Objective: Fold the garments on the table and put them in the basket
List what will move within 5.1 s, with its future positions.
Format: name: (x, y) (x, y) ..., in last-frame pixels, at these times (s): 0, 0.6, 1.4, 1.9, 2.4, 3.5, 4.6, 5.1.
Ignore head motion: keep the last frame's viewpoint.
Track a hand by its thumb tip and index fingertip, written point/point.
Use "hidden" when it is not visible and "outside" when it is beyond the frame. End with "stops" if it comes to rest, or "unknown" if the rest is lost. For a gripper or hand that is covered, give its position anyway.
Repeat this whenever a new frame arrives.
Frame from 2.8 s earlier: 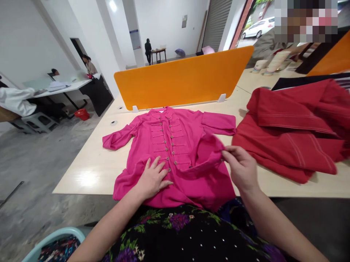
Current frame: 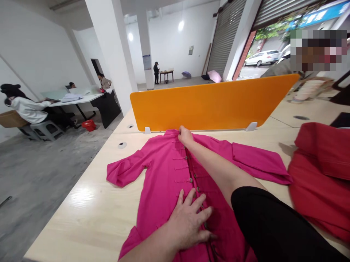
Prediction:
pink buttoned shirt: (189, 186) (191, 188) (192, 185) (193, 192) (194, 190) (201, 202) (215, 223) (219, 231)
left hand: (217, 242)/(214, 208) (213, 229)/(209, 201) (162, 159)/(158, 150) (172, 165)/(168, 155) (201, 201)/(192, 178) (193, 201)/(187, 183) (194, 233)/(182, 233) (202, 250)/(193, 244)
right hand: (180, 136)/(179, 133) (186, 142)/(185, 141) (192, 147)/(193, 142) (194, 160)/(195, 158) (196, 160)/(195, 156) outside/(244, 258) outside outside

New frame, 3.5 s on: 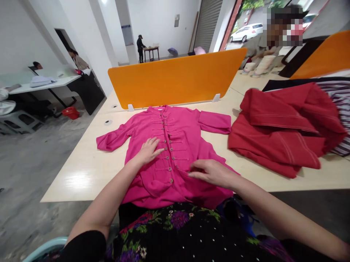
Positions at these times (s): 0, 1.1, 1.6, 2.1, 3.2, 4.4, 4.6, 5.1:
pink buttoned shirt: (168, 149) (172, 154) (173, 156) (172, 156) (171, 155) (172, 156) (171, 154) (171, 160)
left hand: (163, 150)/(161, 141) (158, 159)/(152, 162) (161, 165)/(158, 166) (179, 225)/(179, 218) (137, 208)/(135, 198) (135, 215)/(132, 206) (135, 216)/(132, 205) (131, 216)/(130, 207)
right hand: (189, 173)/(190, 172) (176, 204)/(168, 192) (166, 226)/(166, 229) (184, 219)/(181, 220) (217, 206)/(216, 195) (256, 208)/(259, 214) (221, 204)/(219, 195) (194, 198)/(187, 193)

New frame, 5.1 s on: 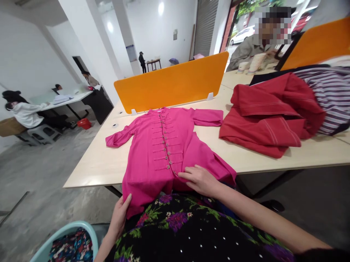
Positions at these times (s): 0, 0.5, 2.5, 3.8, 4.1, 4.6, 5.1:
left hand: (133, 195)/(133, 191) (124, 192)/(120, 197) (175, 149)/(174, 139) (175, 180)/(176, 168) (169, 147)/(170, 142) (172, 140)/(170, 133) (173, 140)/(171, 133)
right hand: (185, 178)/(179, 175) (182, 187)/(182, 186) unknown

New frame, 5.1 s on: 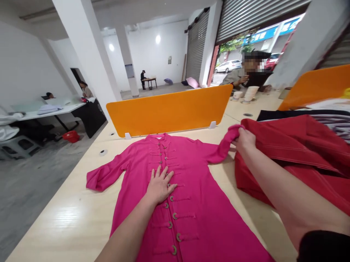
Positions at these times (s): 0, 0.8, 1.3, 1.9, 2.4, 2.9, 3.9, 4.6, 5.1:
pink buttoned shirt: (166, 186) (168, 189) (167, 189) (167, 190) (166, 189) (166, 191) (171, 201) (169, 201) (174, 218)
left hand: (176, 185)/(173, 172) (150, 175)/(150, 172) (75, 179)/(85, 178) (159, 147)/(156, 148) (138, 162)/(137, 155) unknown

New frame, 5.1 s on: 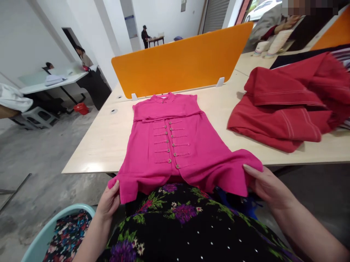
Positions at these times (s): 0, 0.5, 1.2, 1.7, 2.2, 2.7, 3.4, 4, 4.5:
pink buttoned shirt: (171, 140) (170, 141) (170, 141) (170, 140) (170, 141) (168, 130) stops
left hand: (120, 181)/(123, 177) (131, 196)/(127, 187) (149, 188)/(148, 183) (136, 179)/(135, 171) (140, 200)/(142, 193) (129, 142)/(135, 141) (129, 150)/(126, 147) (130, 142)/(132, 140) (125, 139)/(125, 139)
right hand: (242, 165)/(234, 164) (227, 192)/(231, 190) (205, 182)/(205, 178) (223, 162)/(218, 158) (227, 197)/(219, 186) (217, 126)/(210, 130) (217, 136)/(220, 139) (196, 128)/(194, 127) (192, 124)/(192, 124)

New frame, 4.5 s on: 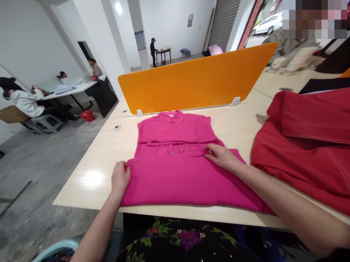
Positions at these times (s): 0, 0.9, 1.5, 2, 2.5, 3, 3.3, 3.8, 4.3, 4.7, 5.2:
left hand: (128, 166)/(128, 165) (151, 162)/(152, 162) (150, 160)/(149, 158) (140, 153)/(135, 152) (132, 178)/(128, 171) (128, 183)/(131, 176) (136, 172)/(139, 168) (184, 146)/(185, 146) (183, 147)/(182, 148) (179, 150)/(181, 147) (181, 168)/(184, 169)
right hand: (207, 154)/(207, 154) (164, 153)/(163, 152) (176, 151)/(176, 151) (177, 150)/(176, 151) (179, 158)/(173, 145) (178, 152)/(175, 153) (197, 155)/(192, 152) (198, 163)/(198, 160) (203, 164)/(201, 166) (201, 160)/(200, 158) (221, 171)/(221, 168)

